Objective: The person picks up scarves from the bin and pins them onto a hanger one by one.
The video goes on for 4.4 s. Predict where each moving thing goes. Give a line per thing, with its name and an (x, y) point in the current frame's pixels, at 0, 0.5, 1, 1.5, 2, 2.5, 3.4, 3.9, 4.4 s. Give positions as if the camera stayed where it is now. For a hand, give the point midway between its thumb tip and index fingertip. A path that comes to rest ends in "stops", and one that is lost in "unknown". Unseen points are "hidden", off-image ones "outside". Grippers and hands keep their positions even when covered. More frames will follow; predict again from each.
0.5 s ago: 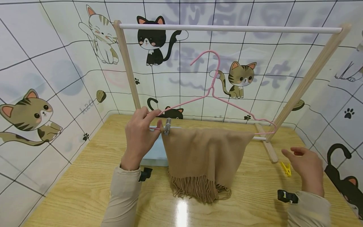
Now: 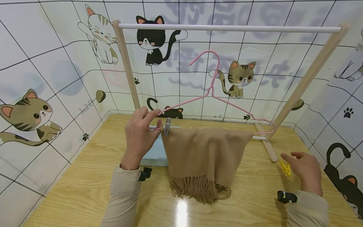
yellow clothespin: (286, 168) (286, 168) (285, 171) (288, 173) (290, 176) (292, 168) (295, 147) (297, 140) (299, 134)
right hand: (292, 154) (290, 158) (287, 160) (287, 162) (287, 167) (295, 158) (301, 141) (304, 136) (306, 130)

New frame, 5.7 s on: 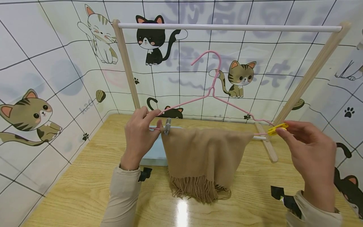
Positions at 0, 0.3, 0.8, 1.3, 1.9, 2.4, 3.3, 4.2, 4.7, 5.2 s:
yellow clothespin: (277, 129) (269, 129) (268, 131) (261, 132) (255, 134) (252, 136) (251, 136) (254, 135) (255, 136) (258, 140)
right hand: (284, 127) (277, 127) (276, 127) (269, 129) (262, 132) (258, 133) (255, 133) (273, 127) (266, 130) (259, 135)

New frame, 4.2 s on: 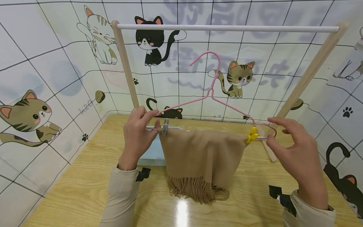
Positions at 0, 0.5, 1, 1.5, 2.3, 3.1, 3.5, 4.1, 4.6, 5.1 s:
pink wire hanger: (210, 96) (211, 96) (216, 99) (216, 101) (214, 99) (222, 89) (226, 86) (229, 77) (228, 68) (229, 60)
tan fringed scarf: (201, 161) (201, 162) (203, 163) (202, 165) (203, 164) (212, 156) (217, 153) (220, 146) (219, 135) (220, 128)
yellow clothespin: (252, 135) (254, 136) (256, 140) (257, 144) (257, 142) (268, 134) (273, 130) (275, 121) (272, 110) (271, 102)
gray clothespin: (165, 127) (165, 127) (167, 129) (167, 130) (165, 129) (175, 118) (181, 114) (185, 105) (186, 97) (188, 90)
left hand: (160, 116) (160, 117) (162, 118) (162, 118) (162, 116) (134, 93) (126, 86) (129, 87) (133, 89) (135, 92)
right hand: (272, 127) (264, 130) (258, 135) (258, 144) (261, 141) (271, 133) (276, 129) (279, 120) (277, 110) (276, 102)

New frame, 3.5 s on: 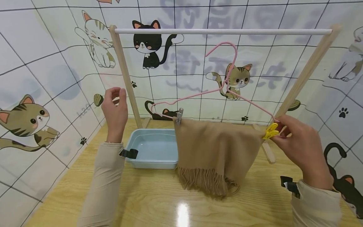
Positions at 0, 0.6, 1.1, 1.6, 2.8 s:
pink wire hanger: (223, 88) (227, 79) (225, 70) (226, 63) (226, 63)
tan fringed scarf: (216, 154) (218, 148) (217, 137) (218, 130) (219, 127)
yellow clothespin: (271, 131) (272, 122) (269, 111) (268, 103) (263, 105)
gray clothespin: (179, 117) (183, 107) (184, 99) (186, 92) (189, 90)
left hand: (124, 89) (127, 90) (131, 92) stops
right hand: (273, 130) (276, 121) (274, 111) (273, 104) (272, 106)

